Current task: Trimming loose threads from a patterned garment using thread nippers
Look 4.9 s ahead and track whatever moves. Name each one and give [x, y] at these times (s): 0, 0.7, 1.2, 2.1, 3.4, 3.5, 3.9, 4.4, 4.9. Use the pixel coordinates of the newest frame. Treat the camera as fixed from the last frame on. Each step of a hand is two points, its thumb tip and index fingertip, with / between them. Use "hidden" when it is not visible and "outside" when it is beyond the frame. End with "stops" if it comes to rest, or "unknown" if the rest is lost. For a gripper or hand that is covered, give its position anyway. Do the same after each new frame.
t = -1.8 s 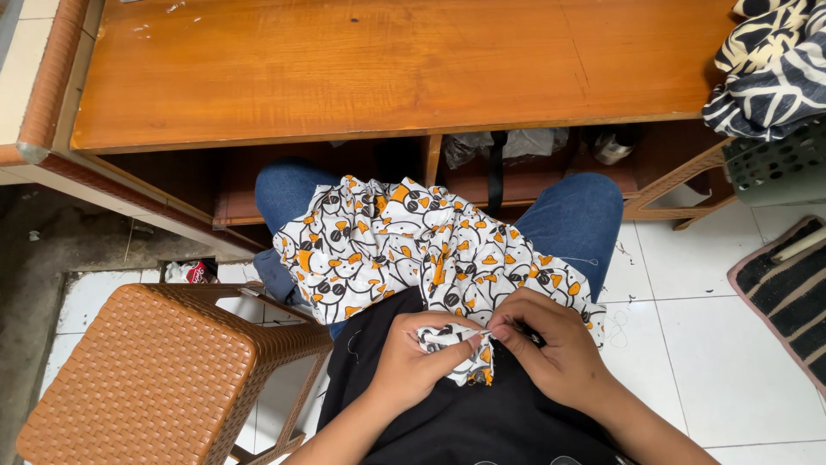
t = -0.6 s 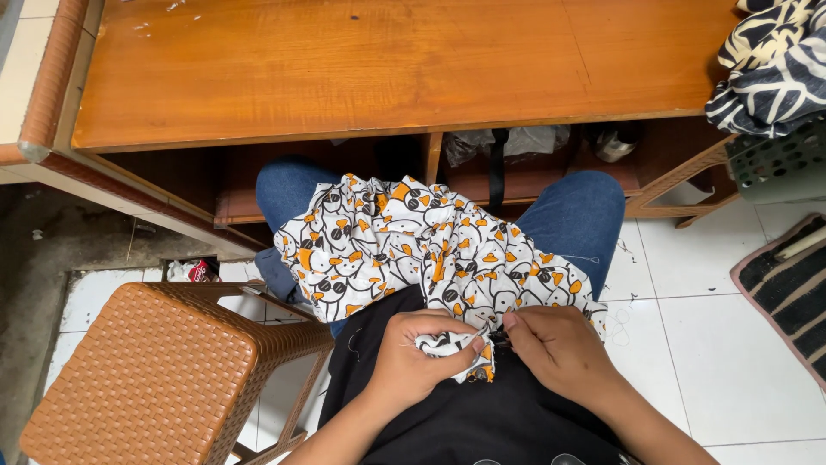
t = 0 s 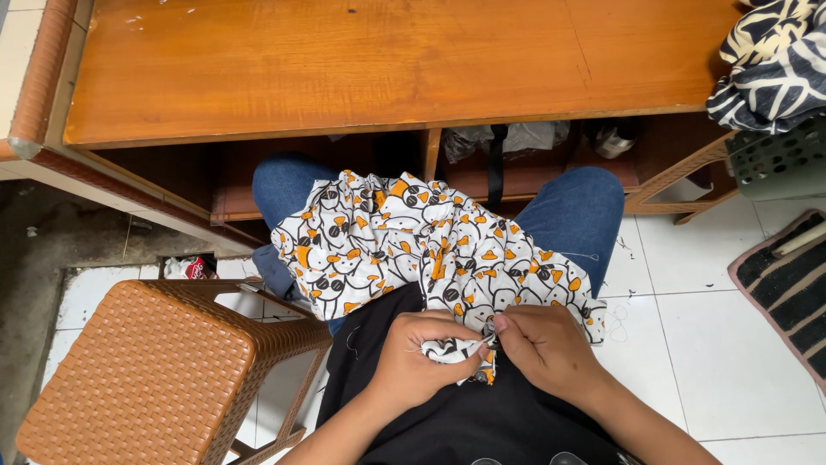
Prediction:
black thread nippers: [493, 333] [492, 335] [492, 334] [492, 335] [489, 340] [489, 340] [490, 337] [529, 327] [538, 333]
left hand: [489, 352]/[486, 345] [487, 352]/[486, 347] [488, 353]/[485, 348] [490, 352]/[487, 347] [489, 356]/[479, 348] [489, 355]/[481, 347] [491, 352]/[483, 349] [489, 349]/[482, 346] [485, 346]/[483, 313]
right hand: [499, 320]/[524, 346] [501, 319]/[525, 346] [502, 317]/[525, 344] [502, 317]/[524, 344] [495, 320]/[512, 347] [495, 320]/[509, 347] [495, 317]/[515, 345] [542, 342]/[481, 295] [501, 328]/[498, 333]

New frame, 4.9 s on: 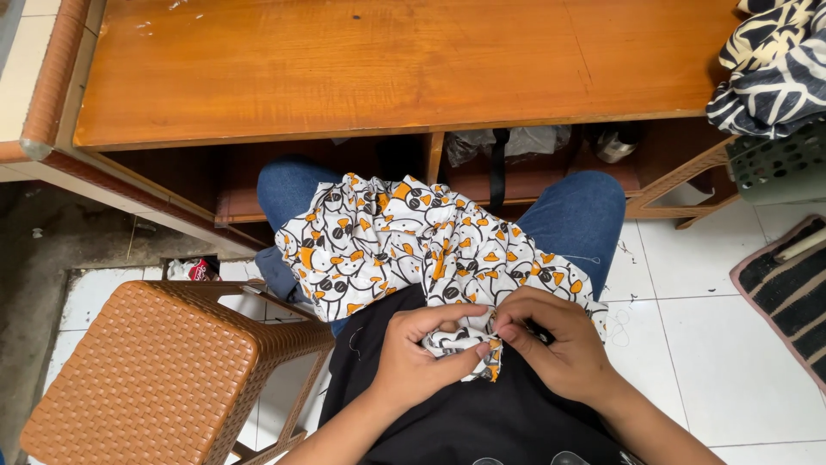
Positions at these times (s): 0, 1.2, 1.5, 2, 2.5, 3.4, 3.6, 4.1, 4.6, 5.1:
black thread nippers: [539, 332] [511, 338] [502, 341] stops
left hand: [487, 346]/[485, 313] [487, 344]/[486, 337] [494, 355]/[489, 345] [496, 358]/[491, 348] [493, 355]/[488, 350] [494, 357]/[477, 358] stops
right hand: [502, 328]/[499, 333] [526, 324]/[519, 348] [511, 325]/[533, 356] [511, 324]/[534, 355] [506, 323]/[528, 352] stops

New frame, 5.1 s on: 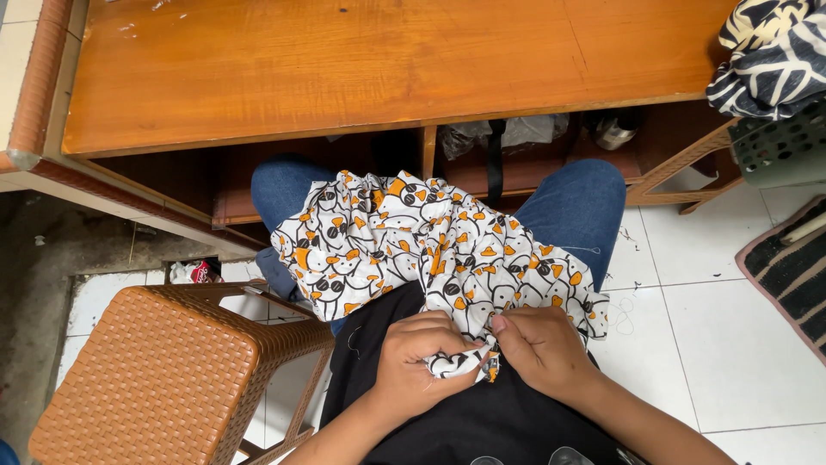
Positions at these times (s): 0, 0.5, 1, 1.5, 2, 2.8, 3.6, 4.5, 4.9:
left hand: [491, 358]/[473, 357] [493, 356]/[477, 356] [492, 356]/[480, 353] [493, 358]/[477, 354] [490, 375]/[484, 363] [488, 376]/[486, 363] [494, 370]/[488, 359] stops

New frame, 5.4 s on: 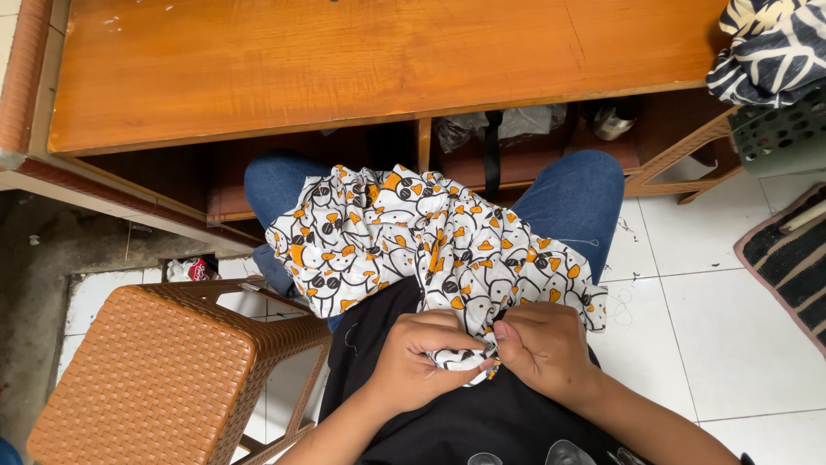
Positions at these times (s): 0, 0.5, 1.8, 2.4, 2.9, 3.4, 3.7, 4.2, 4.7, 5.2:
white, orange and black patterned garment: [427, 252] [428, 252] [427, 253] [427, 253] [430, 254] [436, 254] [429, 268] [409, 285] [399, 295] [409, 278]
black thread nippers: [493, 347] [491, 347] [490, 347] [487, 346] [494, 336] [524, 334] [527, 328] [530, 349] [594, 346] [541, 363]
left hand: [495, 364]/[487, 353] [495, 366]/[487, 355] [495, 360]/[487, 355] [493, 360]/[485, 354] [494, 356]/[482, 352] [485, 349]/[470, 358] [487, 347]/[456, 370] [455, 350]/[459, 357] [459, 351]/[486, 356] [473, 319]/[479, 331]
right hand: [500, 323]/[525, 351] [497, 325]/[523, 350] [496, 323]/[507, 350] [494, 325]/[493, 354] [502, 311]/[520, 340] [475, 355]/[466, 327] [481, 326]/[476, 328] [488, 339]/[492, 349] [544, 330]/[544, 346] [487, 365]/[498, 354]

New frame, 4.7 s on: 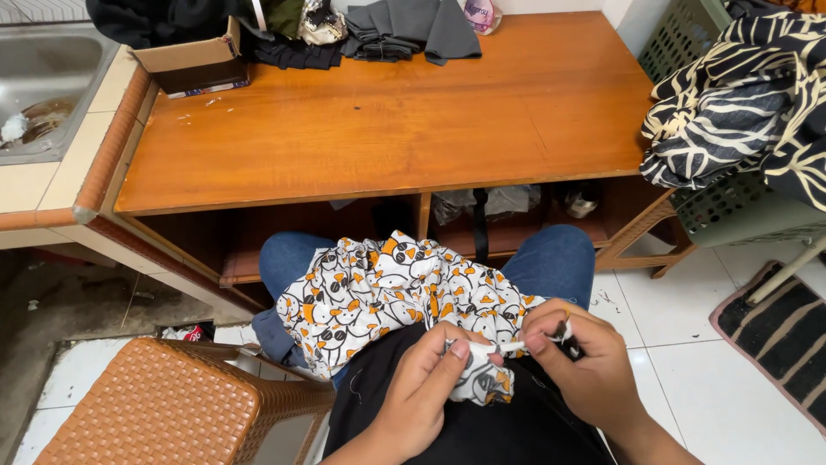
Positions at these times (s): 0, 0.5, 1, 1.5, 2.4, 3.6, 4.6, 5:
white, orange and black patterned garment: [416, 307] [419, 306] [412, 306] [415, 301] [418, 299] [430, 296] stops
black thread nippers: [565, 344] [529, 376] [555, 356] [531, 356] [551, 321] [494, 365] stops
left hand: [464, 345]/[484, 355] [472, 338]/[477, 351] [482, 356]/[476, 364] [491, 367]/[485, 334] [491, 365]/[488, 374] [490, 369]/[482, 366] stops
right hand: [527, 333]/[529, 348] [485, 379]/[494, 371] [535, 339]/[525, 355] [493, 355]/[493, 355] [549, 313]/[523, 314] [504, 350]/[517, 376] stops

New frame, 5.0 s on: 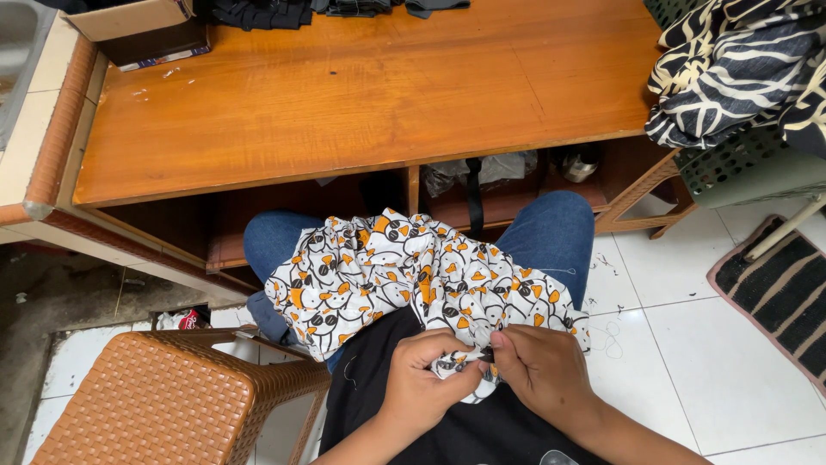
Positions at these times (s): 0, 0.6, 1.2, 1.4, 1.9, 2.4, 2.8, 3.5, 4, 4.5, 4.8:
black thread nippers: [488, 354] [489, 353] [488, 353] [488, 353] [496, 354] [527, 367] [536, 435] [545, 407] [532, 372] [521, 338] [529, 295]
right hand: [498, 336]/[513, 364] [499, 336]/[515, 362] [499, 337]/[512, 363] [499, 336]/[514, 364] [504, 335]/[517, 370] [483, 380]/[485, 341] [499, 385]/[501, 385] [490, 376]/[500, 355] [493, 357]/[490, 355] [493, 329]/[497, 341] [504, 294]/[519, 287]

